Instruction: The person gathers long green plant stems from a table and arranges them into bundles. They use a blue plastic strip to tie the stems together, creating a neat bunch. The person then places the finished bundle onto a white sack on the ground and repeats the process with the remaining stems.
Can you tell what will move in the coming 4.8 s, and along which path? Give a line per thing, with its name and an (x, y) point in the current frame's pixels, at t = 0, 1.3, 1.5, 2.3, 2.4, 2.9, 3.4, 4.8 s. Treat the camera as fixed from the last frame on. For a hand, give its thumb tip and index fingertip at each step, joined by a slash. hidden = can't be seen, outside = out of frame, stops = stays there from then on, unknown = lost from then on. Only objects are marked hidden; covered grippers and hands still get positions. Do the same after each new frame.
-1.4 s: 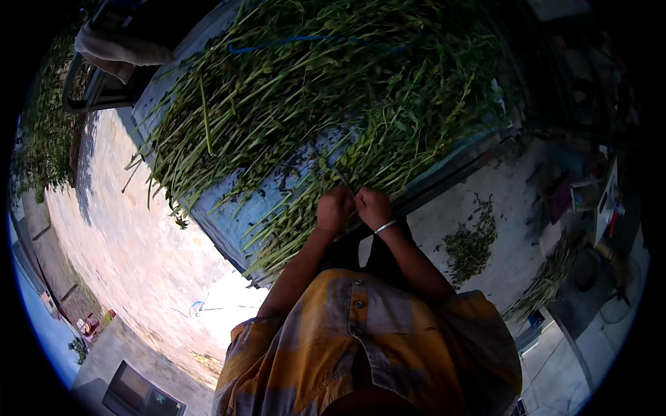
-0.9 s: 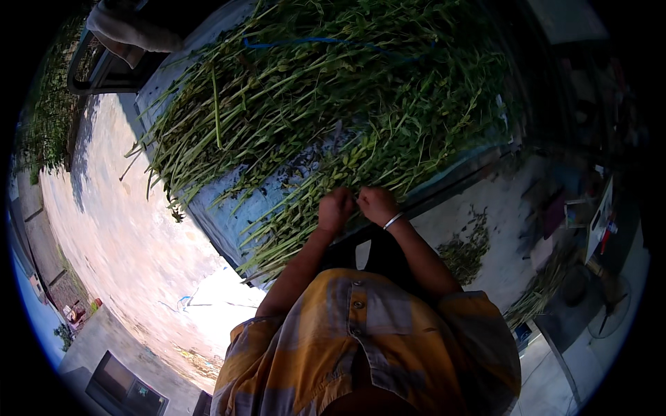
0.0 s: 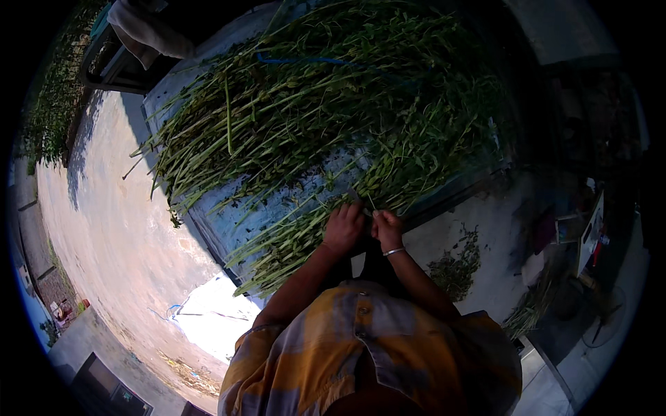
bundle of green sesame stalks: (377, 193) (381, 189) (378, 191) (359, 178) (357, 175) (361, 174) stops
gray tying strip: (366, 211) (356, 201) (355, 204) (340, 189) (338, 187) (342, 192) stops
left hand: (360, 224)/(359, 217) (363, 225)/(359, 222) (359, 242)/(357, 239) (341, 210)/(336, 210) (344, 207)/(337, 207) stops
right hand: (374, 211)/(376, 222) (359, 195)/(358, 200) (360, 183)/(356, 192) (356, 198)/(360, 210) (352, 203)/(356, 212) (357, 212)/(355, 215) (343, 210)/(348, 214) (342, 208)/(348, 202)

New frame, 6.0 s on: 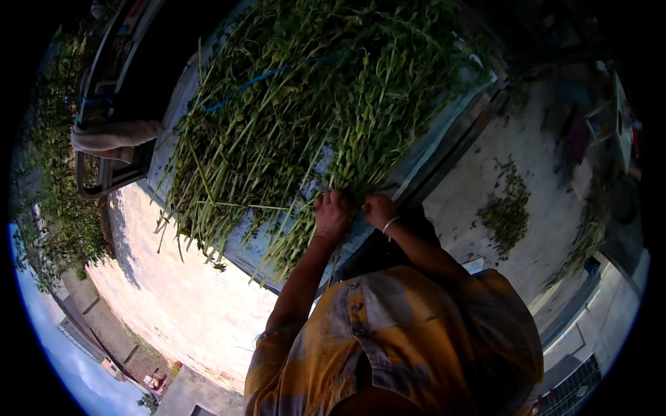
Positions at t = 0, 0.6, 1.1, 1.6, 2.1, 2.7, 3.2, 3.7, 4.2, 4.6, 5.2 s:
gray tying strip: (353, 202) (351, 202) (351, 206) (357, 204) (354, 203) (352, 199) (351, 199) (350, 200) (343, 193) (343, 191) (337, 191)
right hand: (363, 205)/(369, 206) (359, 203)/(365, 207) (362, 206)/(369, 212) (364, 214)/(372, 216) (357, 212)/(362, 213) (357, 204)/(355, 200) (357, 203)/(356, 205) (355, 209)/(356, 211) (353, 206)/(357, 202) (351, 200)/(352, 197) (350, 203)/(349, 198)

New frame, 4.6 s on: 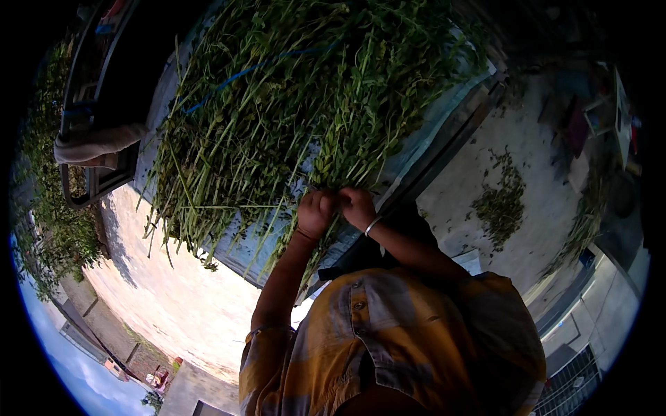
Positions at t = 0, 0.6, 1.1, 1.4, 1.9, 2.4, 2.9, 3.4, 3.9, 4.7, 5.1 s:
left hand: (331, 201)/(329, 196) (331, 205)/(330, 201) (334, 203)/(329, 202) (333, 202)/(327, 202) (334, 203)/(325, 205) (336, 205)/(323, 203) (331, 204)/(322, 205) (329, 209)/(320, 206) (278, 193)/(288, 200) (289, 206)/(277, 208) (300, 221)/(292, 221)
right hand: (340, 199)/(341, 196) (338, 203)/(337, 197) (340, 201)/(341, 195) (341, 202)/(343, 198) (342, 200)/(344, 199) (340, 199)/(343, 197) (346, 200)/(349, 198) (352, 208)/(356, 198) (373, 209)/(375, 205) (375, 198)/(374, 189) (365, 197)/(356, 183)

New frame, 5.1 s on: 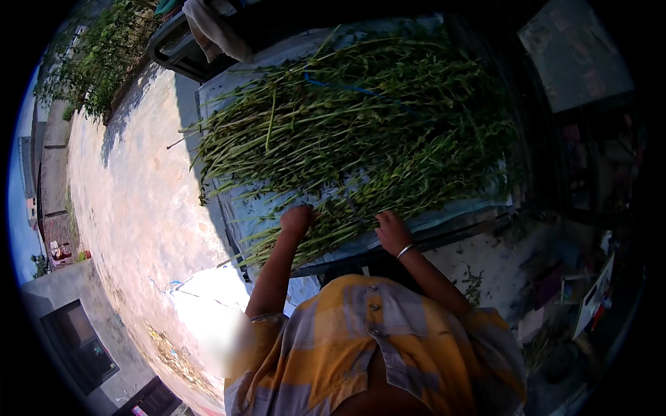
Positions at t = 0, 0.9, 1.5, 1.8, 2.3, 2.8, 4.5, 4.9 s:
single long green stalk: (328, 205) (253, 201) (231, 55) hidden hidden hidden hidden hidden
white woven sack with red print: (208, 296) (208, 296) (208, 296) (208, 296) (208, 296) (208, 296) (203, 358) (198, 345)
left hand: (319, 216)/(311, 212) (228, 213)/(215, 213) (210, 85)/(197, 44) (345, 214)/(330, 187) (339, 258)/(321, 247) (327, 352)/(334, 353) (250, 369)/(258, 366) (223, 361)/(224, 359)
right hand: (377, 230)/(378, 217) (387, 234)/(374, 220) (389, 234)/(378, 218) (387, 241)/(376, 221) (393, 227)/(378, 206) (376, 215)/(372, 194) (232, 336)/(231, 334) (229, 340)/(230, 336)

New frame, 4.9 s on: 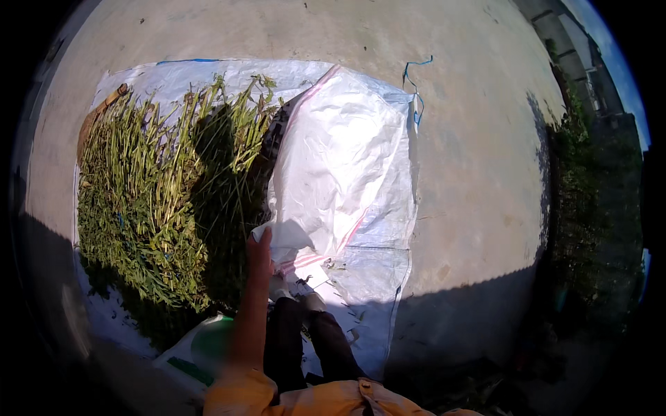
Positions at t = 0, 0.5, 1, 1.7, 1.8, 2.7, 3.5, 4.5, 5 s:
white woven sack with red print: (333, 166) (354, 238) (371, 298) (373, 287) (367, 283) (372, 259) (390, 252) (391, 262) (391, 262)
left hand: (265, 233)/(265, 229) (382, 394)/(379, 387) outside outside outside (445, 361)/(439, 352) (376, 347)/(377, 341) (330, 406)/(326, 401) outside/(434, 414)
right hand: (358, 371)/(359, 368) (416, 312)/(438, 288) (398, 298)/(399, 282) (480, 340)/(492, 324) (478, 326)/(486, 311) (434, 325)/(435, 312) (432, 359)/(429, 349) outside/(413, 415) outside

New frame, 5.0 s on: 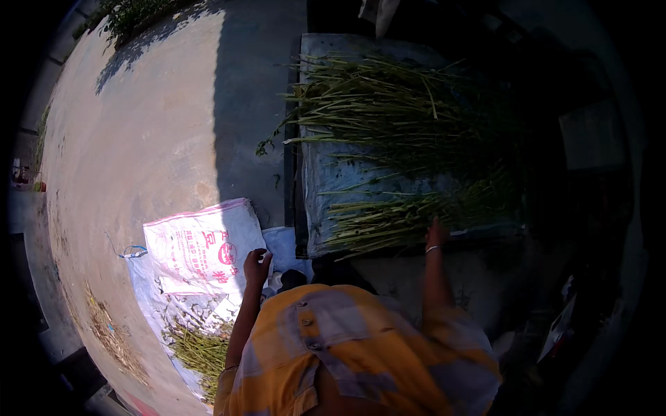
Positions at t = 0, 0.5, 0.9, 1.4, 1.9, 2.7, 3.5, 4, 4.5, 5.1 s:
bundle of green sesame stalks: (432, 211) (447, 203) (481, 182) (511, 119) (104, 190) (134, 257) (192, 238) stops
gray tying strip: hidden (454, 207) (499, 167) (571, 70) (229, 227) (134, 284) (180, 258) (171, 258) (169, 251) hidden
left hand: (272, 258)/(266, 254) (390, 233)/(382, 202) (419, 220)/(431, 174) (329, 231)/(308, 140) (216, 346)/(133, 349) (194, 279)/(188, 284) (220, 238)/(220, 242) (272, 288)/(274, 290) (274, 350)/(278, 350) (259, 308)/(258, 310)
right hand: (434, 215)/(429, 224) (450, 225)/(441, 229) (485, 207)/(477, 180) (504, 128)/(487, 85) (285, 32)/(233, 13) (147, 264)/(146, 252) (198, 242)/(195, 228) (226, 236)/(214, 226) (279, 250)/(282, 240) (389, 296)/(391, 296)

